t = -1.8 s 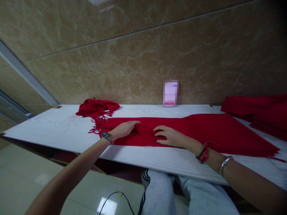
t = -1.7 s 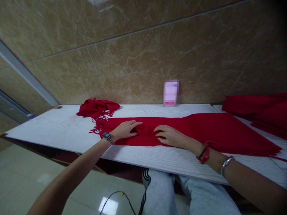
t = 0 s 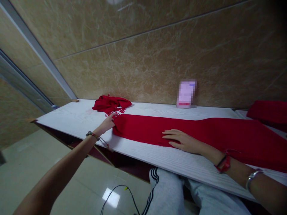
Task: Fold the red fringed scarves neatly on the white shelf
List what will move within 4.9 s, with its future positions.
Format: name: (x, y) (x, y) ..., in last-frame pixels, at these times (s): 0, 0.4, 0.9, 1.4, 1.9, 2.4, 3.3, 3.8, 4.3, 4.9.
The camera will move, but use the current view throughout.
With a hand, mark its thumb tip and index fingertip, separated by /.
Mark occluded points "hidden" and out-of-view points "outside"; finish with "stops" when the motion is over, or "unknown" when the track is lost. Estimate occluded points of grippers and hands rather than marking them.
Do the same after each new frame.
red fringed scarf: (186, 132) (186, 133) (185, 132) (185, 131) (184, 132) (185, 132) (185, 132) (185, 131) (183, 132) (182, 137)
left hand: (118, 123)/(119, 115) (105, 127)/(106, 120) (114, 118)/(115, 118) (121, 116)/(122, 113) (113, 121)/(115, 118) (109, 124)/(112, 122) (107, 125)/(110, 126) (112, 128)/(115, 127) (112, 127)/(115, 128) (107, 121)/(112, 123)
right hand: (168, 143)/(162, 139) (168, 143)/(161, 139) (168, 144)/(162, 139) (168, 144)/(162, 139) (168, 144)/(161, 139) (168, 144)/(162, 139) (168, 143)/(161, 139) (169, 144)/(162, 139) (168, 145)/(161, 140) (157, 137)/(150, 134)

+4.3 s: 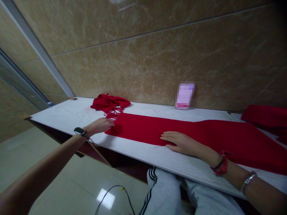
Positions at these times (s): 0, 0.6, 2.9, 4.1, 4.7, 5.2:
left hand: (111, 126)/(114, 128) (106, 120)/(111, 122) (130, 120)/(130, 116) (165, 123)/(165, 117) (164, 122)/(163, 116) (164, 125)/(165, 118)
right hand: (167, 145)/(160, 140) (156, 137)/(149, 134) (154, 136)/(151, 128) (181, 129)/(180, 121) (236, 122)/(237, 114) (218, 139)/(211, 129)

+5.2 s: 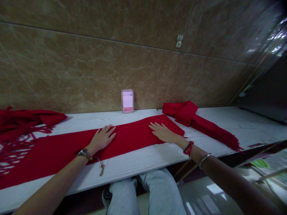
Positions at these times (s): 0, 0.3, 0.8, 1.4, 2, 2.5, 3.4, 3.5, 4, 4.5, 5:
red fringed scarf: (125, 138) (125, 138) (125, 138) (125, 138) (125, 138) (117, 139) (134, 123) (145, 120) (154, 130) (151, 132) (145, 132)
right hand: (153, 133)/(149, 126) (169, 126)/(166, 121) (158, 132)/(153, 126) (136, 144)/(133, 135) (123, 155)/(115, 151) (118, 151)/(117, 151) (155, 121)/(146, 116) (168, 117)/(159, 110) (187, 131)/(177, 124) (182, 130)/(176, 126) (176, 129)/(170, 126)

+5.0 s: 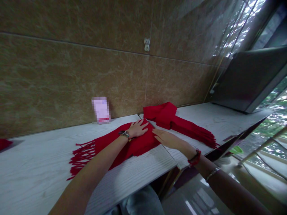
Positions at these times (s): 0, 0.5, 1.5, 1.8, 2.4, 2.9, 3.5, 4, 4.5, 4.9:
red fringed scarf: (128, 142) (120, 147) (120, 147) (120, 147) (120, 147) (120, 147) (119, 145) (119, 145) (117, 145) (116, 146)
left hand: (148, 129)/(148, 124) (144, 136)/(145, 129) (135, 131)/(140, 127) (136, 132)/(141, 128) (121, 134)/(125, 128) (114, 143)/(115, 132) (107, 162)/(111, 159) (106, 157)/(106, 158) (104, 161)/(106, 163) (106, 166)/(112, 162)
right hand: (155, 137)/(151, 134) (145, 138)/(141, 130) (137, 147)/(138, 137) (140, 153)/(139, 142) (127, 140)/(131, 131) (122, 144)/(124, 133) (132, 157)/(124, 151) (132, 154)/(125, 151) (134, 152)/(133, 152) (135, 153)/(131, 154)

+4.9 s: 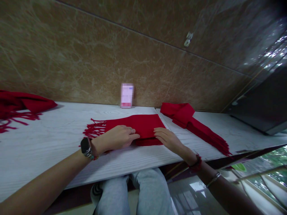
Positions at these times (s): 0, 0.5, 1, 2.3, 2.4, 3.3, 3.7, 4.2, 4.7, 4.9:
red fringed scarf: (134, 129) (133, 130) (134, 130) (134, 130) (134, 130) (134, 130) (132, 130) (129, 131) stops
left hand: (133, 140)/(137, 139) (130, 141)/(140, 133) (129, 143)/(139, 131) (135, 148)/(141, 137) (136, 148)/(141, 136) (113, 130)/(115, 121) (112, 133)/(116, 127) (103, 152)/(107, 145) (105, 145)/(103, 147) (104, 146)/(102, 147)
right hand: (156, 137)/(151, 137) (157, 139)/(149, 138) (143, 114)/(140, 114) (153, 127)/(151, 119) (152, 127)/(151, 118) (127, 145)/(123, 136) (125, 142)/(120, 140) (121, 142)/(120, 143) (125, 140)/(123, 141) (126, 140)/(123, 140)

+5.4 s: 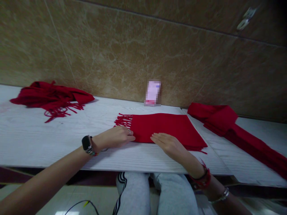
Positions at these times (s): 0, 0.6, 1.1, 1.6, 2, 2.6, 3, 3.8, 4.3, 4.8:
left hand: (130, 139)/(133, 142) (134, 140)/(139, 134) (131, 141)/(140, 136) unknown
right hand: (159, 142)/(150, 139) (164, 145)/(157, 140) (169, 144)/(161, 140) (166, 137)/(162, 129) (155, 139)/(158, 125) (160, 122)/(160, 116) (168, 122)/(168, 114) (151, 141)/(147, 133) (136, 141)/(127, 139) (135, 142)/(133, 142)

